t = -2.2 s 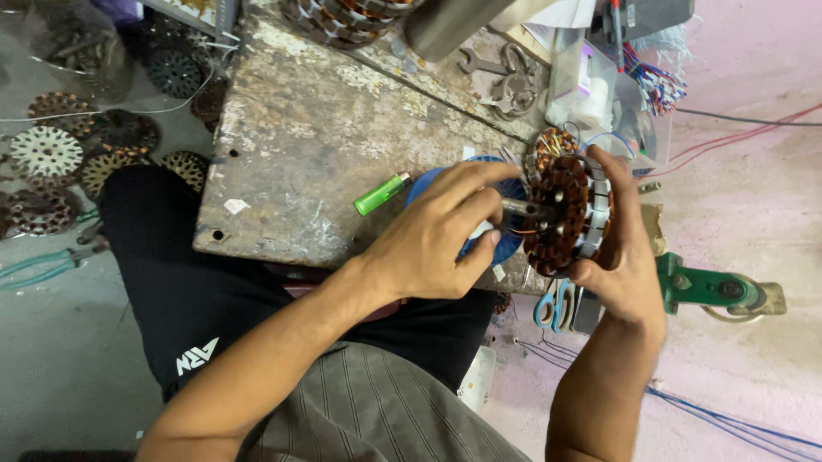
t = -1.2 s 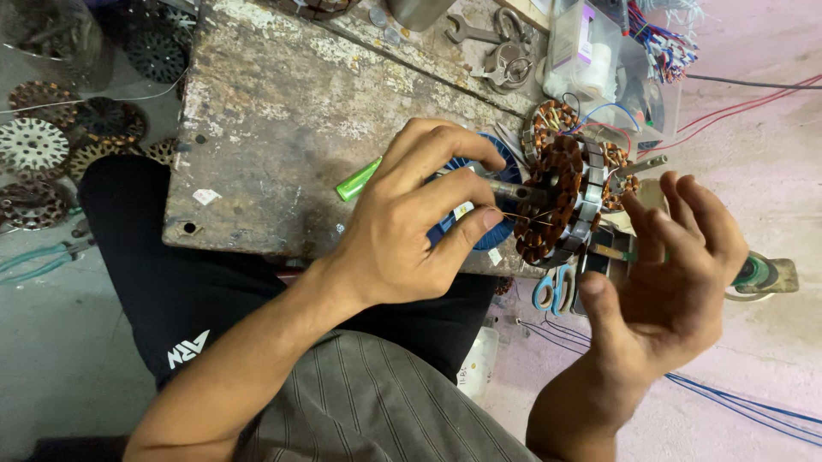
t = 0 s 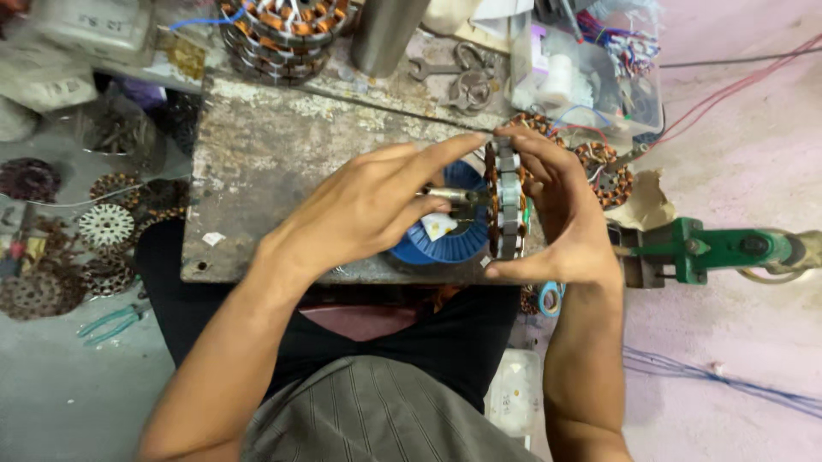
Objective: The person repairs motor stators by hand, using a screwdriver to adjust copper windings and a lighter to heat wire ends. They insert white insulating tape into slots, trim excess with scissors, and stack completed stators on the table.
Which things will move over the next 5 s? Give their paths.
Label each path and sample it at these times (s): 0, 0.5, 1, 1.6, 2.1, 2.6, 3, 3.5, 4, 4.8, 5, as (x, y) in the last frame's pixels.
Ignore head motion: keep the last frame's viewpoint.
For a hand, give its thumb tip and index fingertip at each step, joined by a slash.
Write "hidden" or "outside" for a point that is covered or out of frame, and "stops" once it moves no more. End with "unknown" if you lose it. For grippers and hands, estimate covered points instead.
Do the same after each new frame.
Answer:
copper-wound motor stator: (506, 199) (504, 197) (477, 218) (478, 216) (477, 221) (471, 226) (466, 232) (501, 223) (448, 220) (412, 321) (412, 321)
steel shaft rod: (450, 196) (280, 151) (308, 160) stops
green lighter: (351, 208) (351, 208) (351, 208) (351, 208) (351, 208) (351, 208) (351, 208) (351, 208) (351, 208) (309, 285) (290, 347)
left hand: (443, 208)/(469, 141) (270, 161)/(256, 129) (357, 203)/(345, 173) (498, 260)/(495, 235) (490, 272)/(494, 260) (508, 302)/(490, 222) (467, 290)/(473, 165) (496, 298)/(495, 268) (466, 254)/(465, 249) (315, 326)/(306, 309) (295, 351)/(287, 316)
right hand: (488, 280)/(528, 143) (481, 271)/(568, 165) (445, 275)/(539, 210) (462, 274)/(537, 262) (494, 258)/(511, 210) (510, 205)/(510, 196) (523, 214)/(523, 207) (553, 269)/(564, 256) (554, 276)/(577, 243) (558, 307)/(572, 290) (623, 151)/(650, 96)

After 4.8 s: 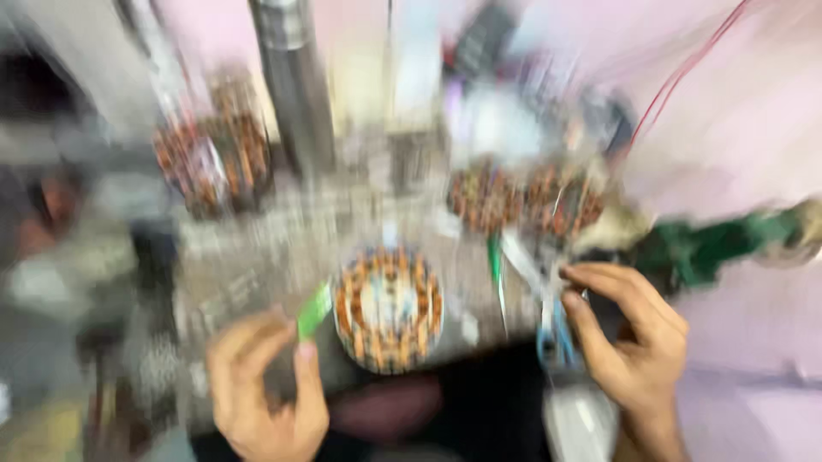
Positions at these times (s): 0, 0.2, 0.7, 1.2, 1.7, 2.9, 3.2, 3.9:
copper-wound motor stator: (388, 309) (388, 309) (388, 309) (388, 309) (388, 309) (422, 175) (427, 174) (427, 168)
green lighter: (313, 311) (340, 361) (187, 180) (310, 323) (772, 344) (611, 254) (593, 248) (573, 223)
left hand: (315, 355)/(297, 343) (342, 363)/(327, 331) (187, 140)/(157, 87) (297, 331)/(260, 289) (478, 288)/(390, 209) (462, 253)/(429, 169) (474, 224)/(468, 167) (556, 286)/(501, 218)
right hand: (568, 281)/(577, 260) (582, 80)/(580, 1) outside (360, 364)/(376, 272) (725, 351)/(695, 345) (582, 242)/(574, 245) (565, 239)/(569, 243) (545, 238)/(543, 215)

